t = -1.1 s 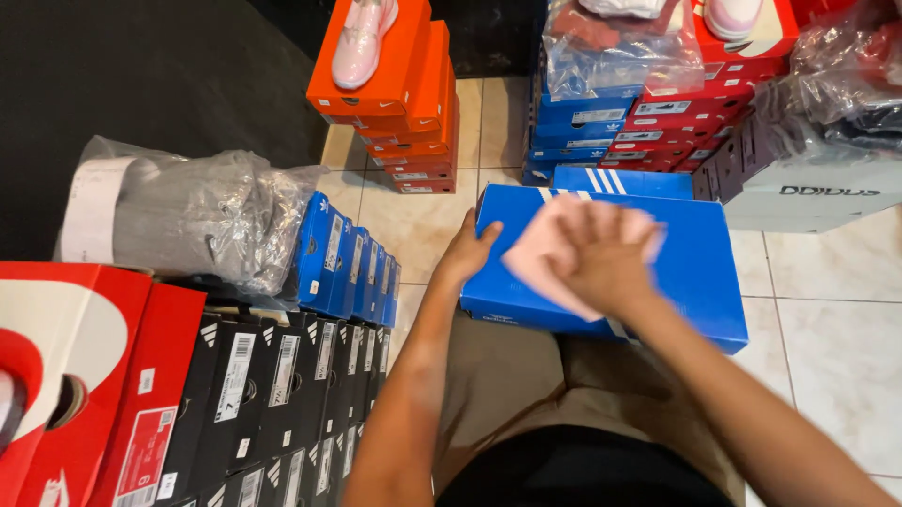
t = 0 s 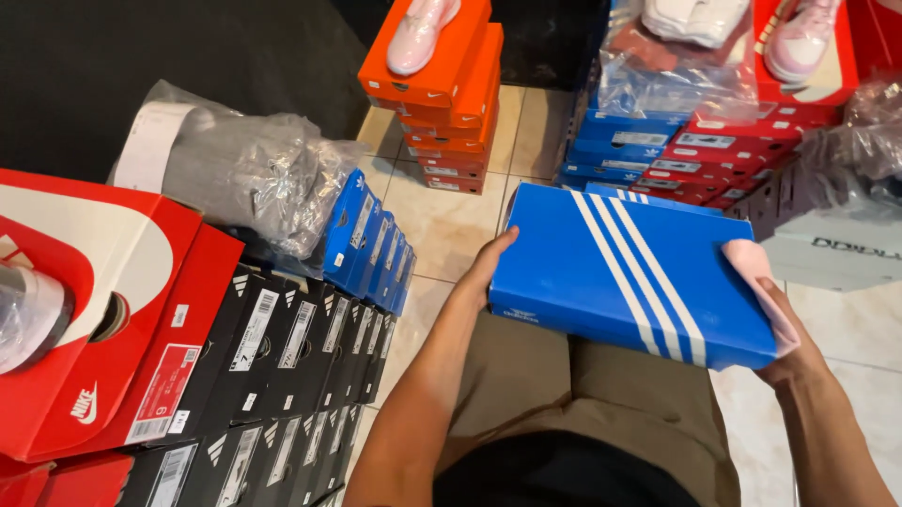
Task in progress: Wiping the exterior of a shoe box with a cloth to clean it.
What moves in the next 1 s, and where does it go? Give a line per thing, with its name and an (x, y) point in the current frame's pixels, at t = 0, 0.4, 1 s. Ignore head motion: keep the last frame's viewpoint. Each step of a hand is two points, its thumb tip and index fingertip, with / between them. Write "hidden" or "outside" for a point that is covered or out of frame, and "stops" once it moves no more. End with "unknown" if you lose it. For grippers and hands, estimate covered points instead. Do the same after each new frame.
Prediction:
blue Adidas shoe box with white stripes: (630, 276) (594, 245) (495, 191)
pink cloth: (760, 289) (726, 218) (604, 170)
left hand: (518, 230)/(534, 239) (471, 265)/(484, 262) (441, 243)/(435, 244)
right hand: (763, 272)/(732, 266) (726, 217)/(702, 232) (582, 180)/(595, 148)

